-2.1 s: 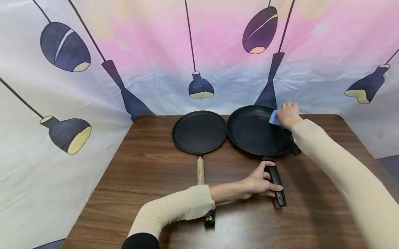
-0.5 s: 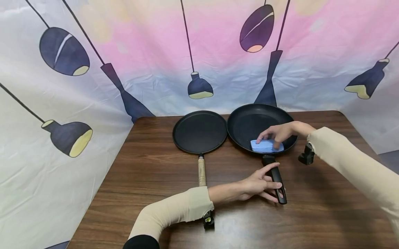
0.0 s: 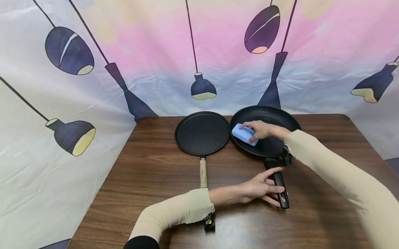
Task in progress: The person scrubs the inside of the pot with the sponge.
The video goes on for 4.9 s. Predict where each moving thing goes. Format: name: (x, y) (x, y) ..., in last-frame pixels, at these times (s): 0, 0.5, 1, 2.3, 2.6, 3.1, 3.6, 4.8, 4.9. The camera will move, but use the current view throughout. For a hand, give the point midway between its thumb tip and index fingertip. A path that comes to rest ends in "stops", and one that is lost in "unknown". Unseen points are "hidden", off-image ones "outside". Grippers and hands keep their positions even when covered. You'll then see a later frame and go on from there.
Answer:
blue sponge: (245, 134) (247, 118) (257, 115) hidden (290, 143) (262, 148) (248, 141) (248, 136) (250, 141)
right hand: (240, 135) (243, 119) (255, 116) unknown

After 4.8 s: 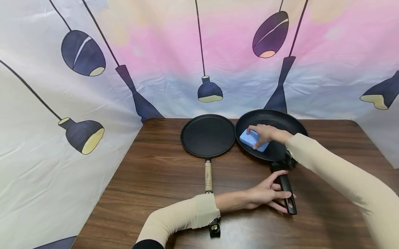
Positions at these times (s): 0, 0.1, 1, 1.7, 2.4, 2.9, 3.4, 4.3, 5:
blue sponge: (254, 140) (256, 145) (257, 130) (258, 138) (262, 139) (262, 140) (263, 129) (264, 127) (275, 147)
right hand: (246, 141) (248, 146) (249, 132) (251, 140) (254, 140) (255, 142) (257, 129) (258, 128) (266, 149)

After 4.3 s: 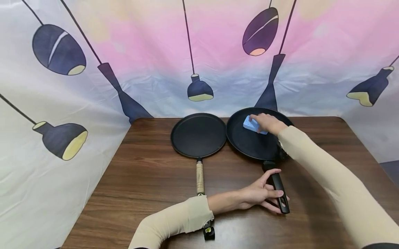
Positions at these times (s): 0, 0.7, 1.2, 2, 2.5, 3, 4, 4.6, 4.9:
blue sponge: (255, 125) (265, 145) (261, 138) (263, 133) (265, 145) (264, 124) (260, 148) (264, 125) (274, 137)
right hand: (249, 127) (257, 148) (254, 141) (256, 135) (257, 148) (257, 124) (252, 150) (260, 127) (266, 139)

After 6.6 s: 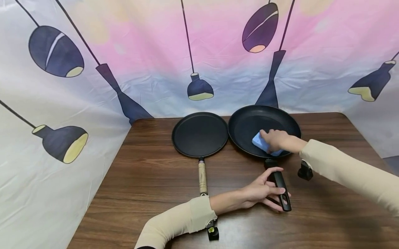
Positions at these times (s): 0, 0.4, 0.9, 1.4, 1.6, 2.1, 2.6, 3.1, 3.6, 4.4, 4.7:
blue sponge: (266, 143) (243, 135) (256, 122) (274, 136) (270, 143) (255, 129) (273, 127) (261, 144) (250, 123) (273, 142) (270, 142)
right hand: (258, 143) (238, 137) (250, 123) (267, 139) (260, 145) (248, 130) (266, 129) (253, 147) (244, 124) (264, 142) (262, 143)

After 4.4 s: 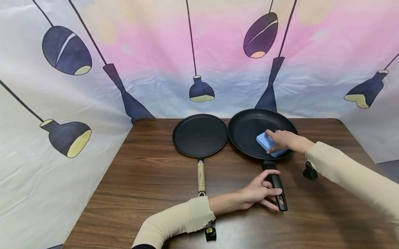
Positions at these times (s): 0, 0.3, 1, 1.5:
blue sponge: (271, 145) (268, 144) (281, 132) (298, 122)
left hand: (277, 182) (278, 187) (221, 159) (184, 138)
right hand: (262, 144) (260, 145) (275, 132) (294, 120)

